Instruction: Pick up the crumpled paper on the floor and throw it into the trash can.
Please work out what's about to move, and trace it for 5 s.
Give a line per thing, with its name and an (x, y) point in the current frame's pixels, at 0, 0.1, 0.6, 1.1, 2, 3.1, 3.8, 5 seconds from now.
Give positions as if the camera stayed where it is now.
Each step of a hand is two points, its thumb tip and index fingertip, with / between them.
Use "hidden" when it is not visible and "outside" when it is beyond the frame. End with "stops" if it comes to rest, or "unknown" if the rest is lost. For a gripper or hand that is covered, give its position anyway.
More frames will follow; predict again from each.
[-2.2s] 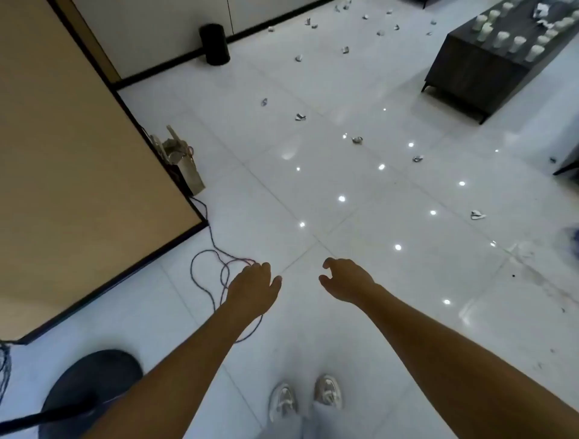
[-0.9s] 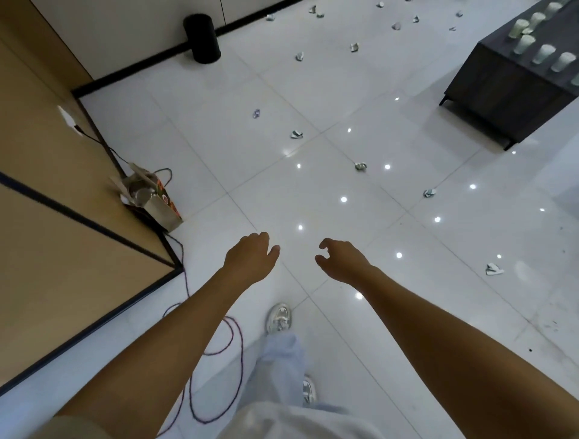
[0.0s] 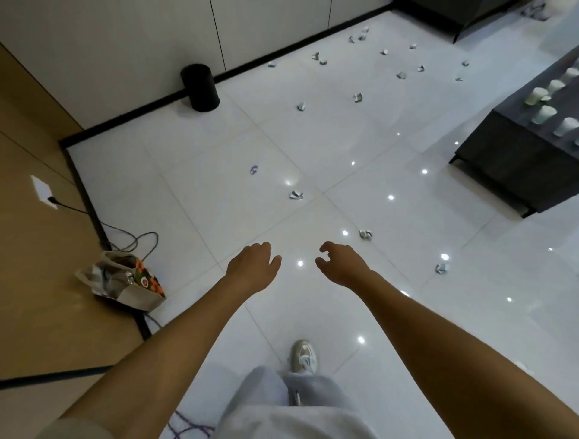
crushed blue and white paper cup: (296, 196) (296, 196) (296, 196) (296, 196) (296, 196) (297, 194) (290, 190) (242, 156)
left hand: (278, 253)/(266, 249) (278, 237)/(268, 235) (243, 163)/(236, 167) (234, 118)/(228, 124) (245, 86)/(244, 88) (272, 165)/(272, 165) (275, 169)/(276, 170) (241, 154)/(241, 153)
right hand: (317, 256)/(322, 245) (319, 242)/(323, 233) (280, 171)/(285, 169) (265, 128)/(271, 129) (263, 103)/(273, 107) (289, 186)/(299, 185) (284, 183)/(290, 180) (251, 170)/(253, 164)

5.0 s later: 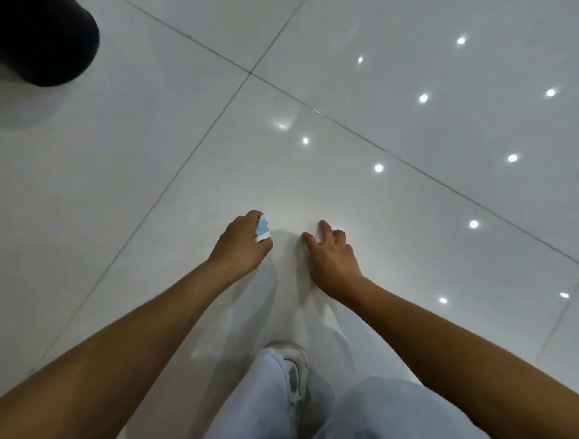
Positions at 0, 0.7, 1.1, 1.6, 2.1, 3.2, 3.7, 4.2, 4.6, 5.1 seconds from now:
crushed blue and white paper cup: (262, 228) (140, 246) hidden hidden hidden outside hidden hidden hidden hidden
crumpled purple and white paper: hidden (322, 261) hidden hidden outside hidden hidden hidden hidden hidden
left hand: (267, 240)/(264, 232) (50, 294)/(87, 193) unknown
right hand: (312, 262)/(306, 234) (322, 275)/(300, 216) unknown

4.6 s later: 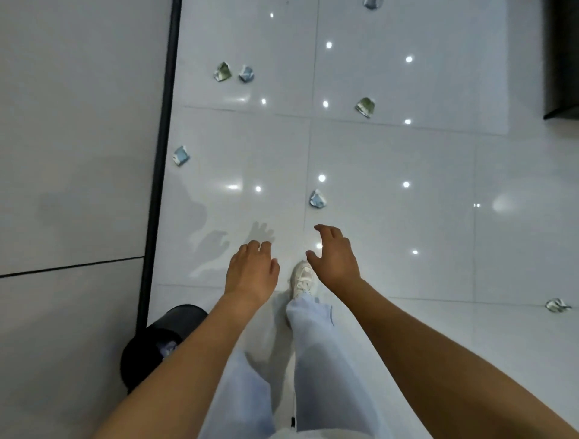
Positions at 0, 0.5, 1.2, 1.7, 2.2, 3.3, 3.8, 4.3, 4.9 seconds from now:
crushed blue and white paper cup: (318, 199) (318, 199) (318, 199) (313, 198) (297, 176) (162, 162) (167, 171) (173, 172) (174, 173)
left hand: (274, 253)/(267, 240) (301, 186)/(296, 179) (298, 181)/(296, 175) (298, 186)/(296, 181) (304, 175)/(301, 174) (163, 162)/(156, 161) (169, 171)/(163, 170) (172, 171)/(169, 169) (172, 173)/(170, 172)
right hand: (309, 248)/(317, 224) (335, 197)/(344, 182) (316, 201)/(326, 186) (307, 203)/(317, 190) (294, 184)/(300, 164) (184, 148)/(182, 126) (179, 159)/(178, 142) (177, 164)/(170, 147) (192, 158)/(183, 151)

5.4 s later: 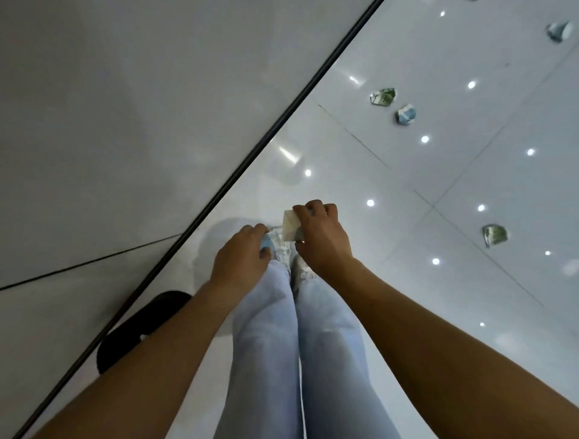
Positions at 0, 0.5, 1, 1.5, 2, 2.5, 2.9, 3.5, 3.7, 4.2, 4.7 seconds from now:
crushed blue and white paper cup: (271, 241) (170, 353) outside outside outside (73, 438) hidden hidden hidden hidden hidden
crushed blue and white paper cup: (291, 225) (219, 318) (147, 436) outside (86, 427) hidden hidden hidden hidden hidden hidden
left hand: (269, 243)/(266, 231) (165, 359)/(163, 339) outside outside outside outside/(66, 430) outside outside outside outside/(560, 376) outside
right hand: (303, 236)/(297, 206) (220, 346)/(217, 310) outside/(136, 438) outside outside/(78, 421) outside/(104, 438) outside outside outside outside outside

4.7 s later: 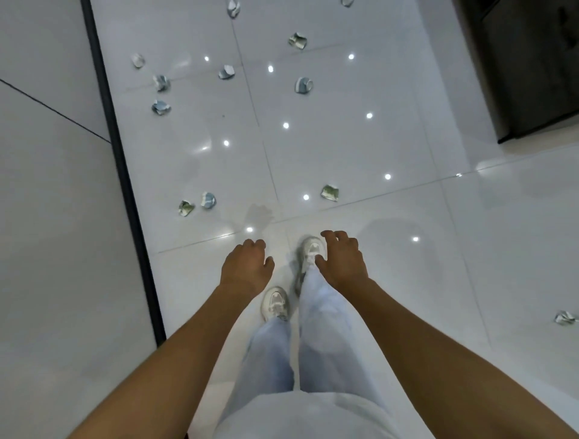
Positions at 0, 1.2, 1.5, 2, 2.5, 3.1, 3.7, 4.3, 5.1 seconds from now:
crushed green and white paper cup: (330, 193) (330, 193) (328, 190) (316, 179) (297, 162) (216, 200) (158, 214) (186, 217) (171, 215)
crushed blue and white paper cup: (208, 201) (208, 201) (208, 201) (208, 201) (208, 201) (208, 201) (208, 201) (208, 201) (189, 196)
left hand: (270, 252)/(262, 244) (308, 170)/(307, 168) (312, 177)/(311, 174) (317, 176)/(318, 169) (294, 160)/(297, 156) (211, 199)/(211, 193) (149, 215)/(153, 208) (182, 218)/(182, 211) (165, 216)/(164, 209)
right hand: (318, 254)/(324, 232) (333, 187)/(337, 176) (333, 190)/(331, 183) (320, 181)/(319, 173) (309, 163)/(308, 150) (240, 185)/(232, 173) (186, 199)/(187, 185) (207, 206)/(204, 193) (188, 203)/(183, 189)

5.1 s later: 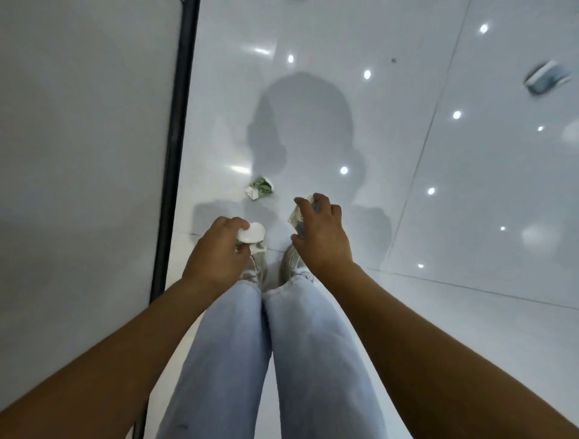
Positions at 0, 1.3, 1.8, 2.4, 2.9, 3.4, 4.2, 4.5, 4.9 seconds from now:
crushed green and white paper cup: (252, 236) hidden outside outside outside outside hidden hidden hidden
crushed blue and white paper cup: (301, 215) hidden outside outside outside hidden hidden hidden hidden

